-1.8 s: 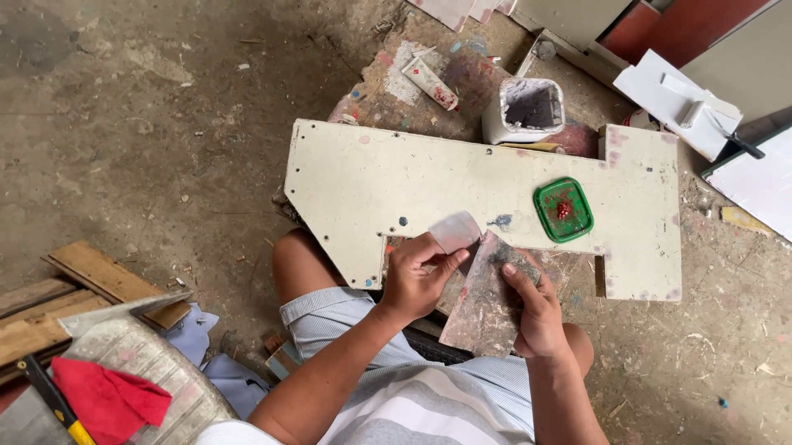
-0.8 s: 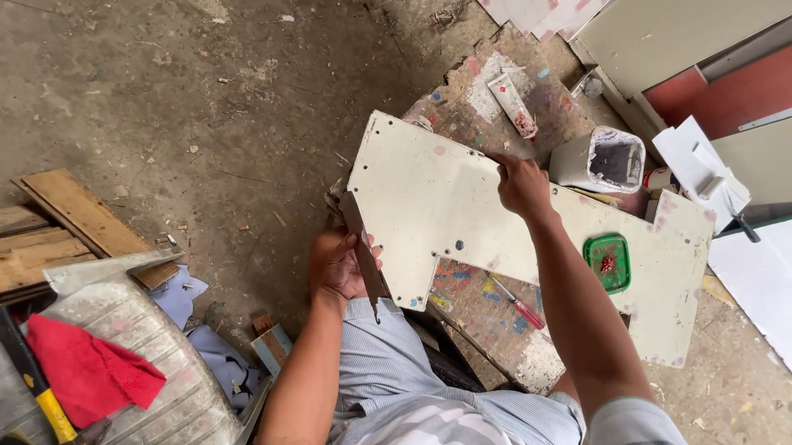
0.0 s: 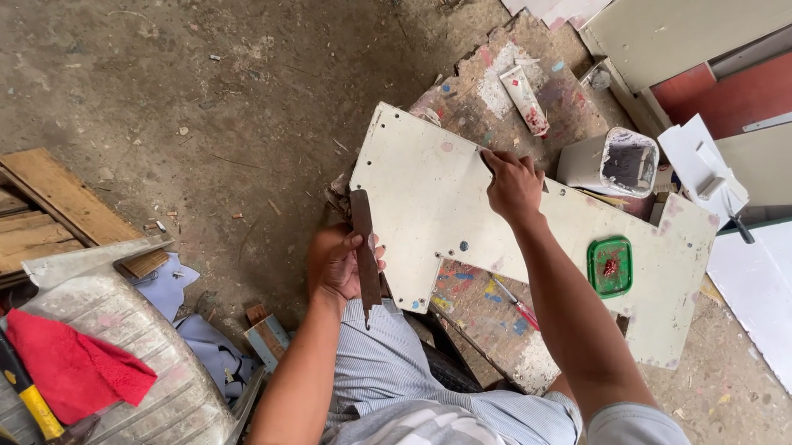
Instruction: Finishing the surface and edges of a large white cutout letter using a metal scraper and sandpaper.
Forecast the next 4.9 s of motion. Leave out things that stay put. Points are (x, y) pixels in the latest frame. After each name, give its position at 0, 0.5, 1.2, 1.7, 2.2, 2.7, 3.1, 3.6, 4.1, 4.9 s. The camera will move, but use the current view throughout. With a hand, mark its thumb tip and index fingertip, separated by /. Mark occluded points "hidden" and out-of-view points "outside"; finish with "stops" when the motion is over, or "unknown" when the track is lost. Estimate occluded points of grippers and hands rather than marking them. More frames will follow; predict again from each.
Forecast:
long narrow metal putty blade: (366, 251) (366, 249) (365, 250) (363, 252) (365, 250) (364, 251) (367, 248) (410, 263) (467, 279) (446, 256)
wide rectangular metal scraper: (505, 171) (506, 169) (509, 164) (507, 177) (507, 181) (490, 158) (517, 185) (515, 267) (506, 314) (513, 330)
left hand: (361, 237)/(361, 243) (361, 236)/(361, 242) (362, 235)/(359, 242) (362, 237)/(356, 244) (364, 234)/(360, 242) (363, 234)/(359, 243) (363, 231)/(362, 241) (406, 254)/(399, 244) (469, 274)/(456, 267) (454, 272)/(445, 258)
right hand: (497, 170)/(483, 155) (499, 173)/(482, 161) (497, 162)/(486, 150) (490, 179)/(481, 156) (491, 185)/(476, 168) (477, 159)/(475, 154) (512, 191)/(501, 177) (524, 264)/(514, 247) (527, 296)/(502, 291) (530, 301)/(519, 283)

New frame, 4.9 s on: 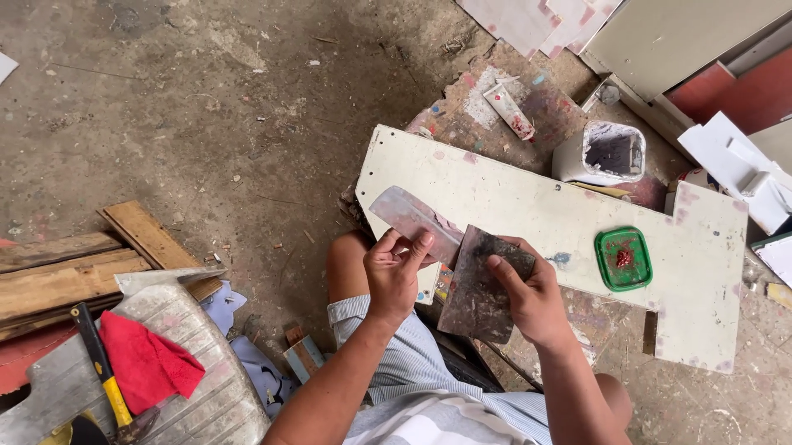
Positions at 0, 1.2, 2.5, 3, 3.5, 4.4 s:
long narrow metal putty blade: (421, 226) (373, 256) stops
wide rectangular metal scraper: (485, 286) (419, 151) (409, 157) (409, 129) (400, 137) (414, 128)
left hand: (428, 238)/(422, 229) (366, 245)/(360, 241) (370, 251)/(367, 246) (368, 248)/(369, 239) stops
right hand: (496, 257)/(486, 244) (423, 159)/(407, 143) (395, 165)/(382, 153) (406, 133)/(388, 132) (400, 139)/(382, 146) (411, 137)/(399, 131)

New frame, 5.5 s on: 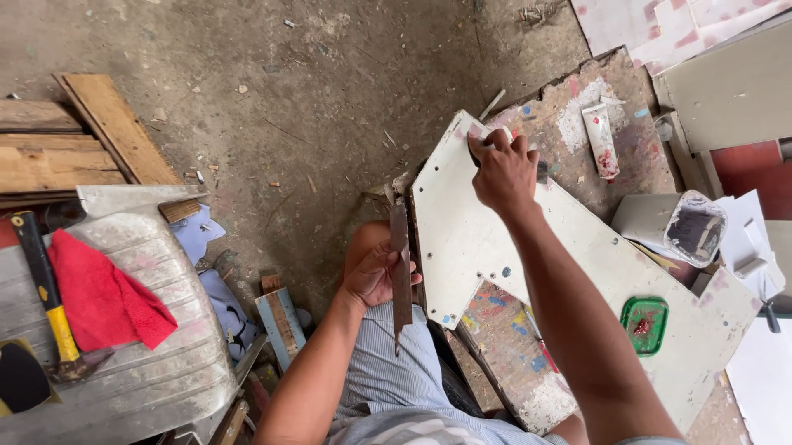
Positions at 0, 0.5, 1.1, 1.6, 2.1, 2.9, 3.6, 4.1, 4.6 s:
long narrow metal putty blade: (401, 269) (400, 264) (399, 265) (398, 266) (403, 263) (565, 347) (588, 428) (574, 357) (565, 337)
wide rectangular metal scraper: (507, 159) (504, 134) (482, 129) (501, 154) (560, 235) (562, 366) (630, 427) (608, 418) (586, 410)
left hand: (399, 255)/(403, 250) (400, 253)/(406, 246) (398, 254)/(397, 248) (397, 250)/(399, 247) (397, 247)/(398, 244) (577, 339)/(559, 335) (578, 412)/(584, 401) (566, 348)/(559, 340) (571, 351)/(566, 346)
right hand: (488, 163)/(470, 143) (509, 145)/(499, 131) (473, 143)/(466, 129) (499, 145)/(491, 143) (563, 227)/(564, 219) (582, 360)/(553, 348) (659, 399)/(646, 413) (638, 404)/(622, 404) (602, 398)/(599, 396)

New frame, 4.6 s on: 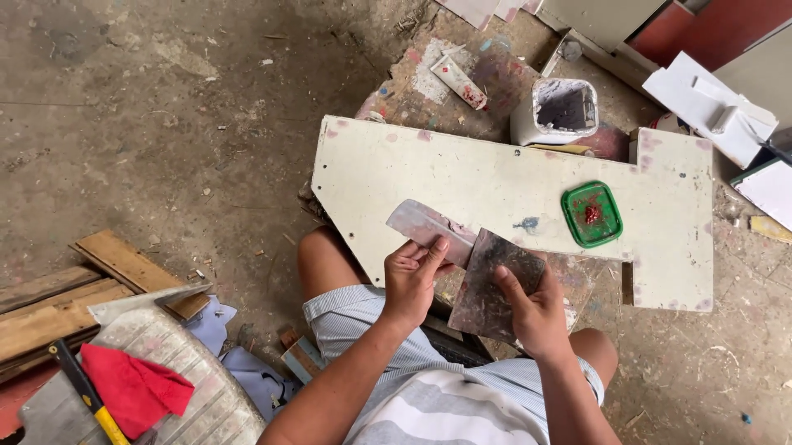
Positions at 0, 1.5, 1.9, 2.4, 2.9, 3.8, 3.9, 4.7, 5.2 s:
long narrow metal putty blade: (439, 234) (333, 278) (332, 271) (337, 276) (334, 277) stops
wide rectangular metal scraper: (497, 289) (412, 194) (336, 161) (335, 160) (353, 173) (347, 144) (344, 151) (350, 184) (355, 183)
left hand: (446, 241)/(449, 242) (326, 265)/(325, 261) (326, 261)/(317, 263) (330, 264)/(325, 262) (327, 264)/(325, 262) stops
right hand: (502, 271)/(507, 273) (411, 196)/(394, 178) (339, 168)/(324, 165) (338, 167)/(325, 164) (341, 180)/(329, 174) (351, 146)/(347, 147) (349, 154)/(339, 149) (335, 195)/(318, 192) (344, 195)/(326, 199)

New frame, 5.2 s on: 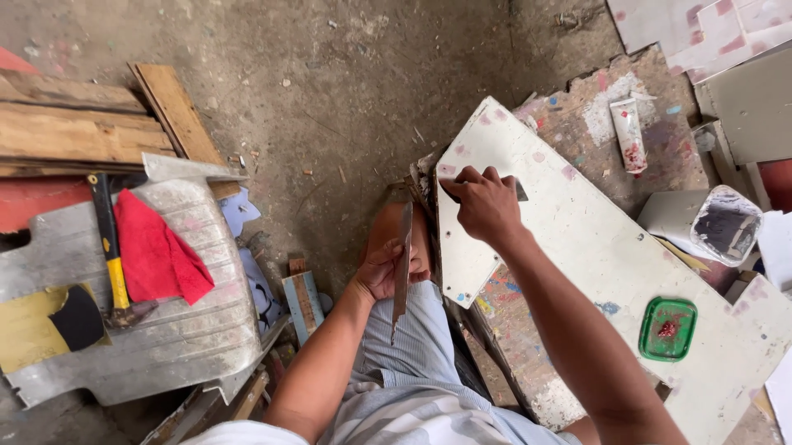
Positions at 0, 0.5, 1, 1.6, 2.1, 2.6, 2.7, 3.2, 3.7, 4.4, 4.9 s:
long narrow metal putty blade: (402, 266) (402, 265) (400, 264) (401, 261) (516, 304) (586, 340) (586, 321) (588, 318) (598, 321) (460, 281) (413, 257)
wide rectangular metal scraper: (484, 189) (464, 166) (477, 163) (521, 250) (583, 343) (618, 428) (607, 444) (613, 412) (602, 408) (633, 374) (508, 250)
left hand: (401, 247)/(401, 250) (401, 246)/(403, 249) (401, 246)/(402, 249) (399, 242)/(403, 250) (523, 296)/(510, 296) (587, 326)/(569, 338) (582, 304)/(568, 319) (589, 324)/(587, 319) (599, 347)/(596, 341) (468, 252)/(466, 261) (397, 232)/(420, 225)
right hand: (467, 196)/(442, 187) (468, 172)/(462, 165) (478, 172)/(473, 162) (502, 252)/(485, 240) (615, 347)/(611, 312) (654, 404)/(606, 369) (639, 418)/(592, 394) (637, 399)/(638, 375) (627, 392)/(630, 369) (660, 377)/(671, 345) (491, 255)/(465, 242)

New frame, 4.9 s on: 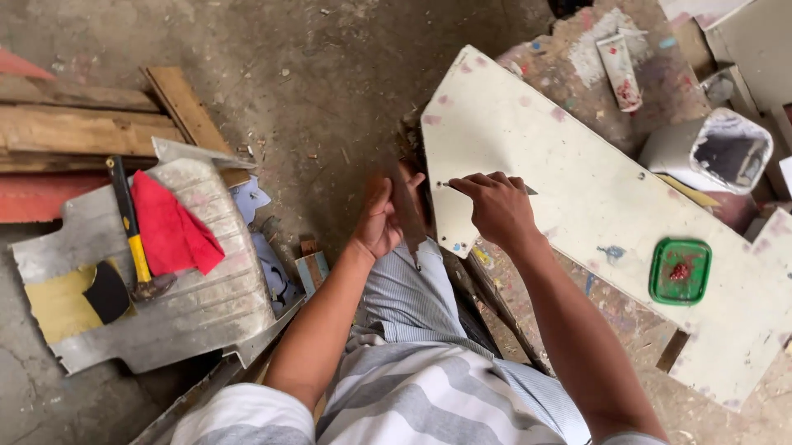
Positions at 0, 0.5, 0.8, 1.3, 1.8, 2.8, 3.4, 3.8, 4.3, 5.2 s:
wide rectangular metal scraper: (495, 187) (485, 183) (480, 190) (487, 176) (516, 197) (498, 205) (546, 207) (535, 209) (535, 216) (550, 219)
left hand: (388, 181)/(413, 178) (398, 185)/(410, 185) (397, 186)/(410, 184) (394, 187)/(404, 188) (395, 187)/(406, 190) (414, 176)/(432, 169) (408, 176)/(417, 185) (411, 175)/(418, 185) (412, 177)/(426, 183) (412, 175)/(428, 166)
right hand: (478, 192)/(453, 184) (472, 197)/(442, 183) (466, 205)/(441, 188) (473, 197)/(446, 195) (497, 218)/(467, 204) (506, 224)/(489, 220) (528, 213)/(508, 195) (523, 222)/(501, 202) (514, 228)/(498, 203) (532, 222)/(508, 215)

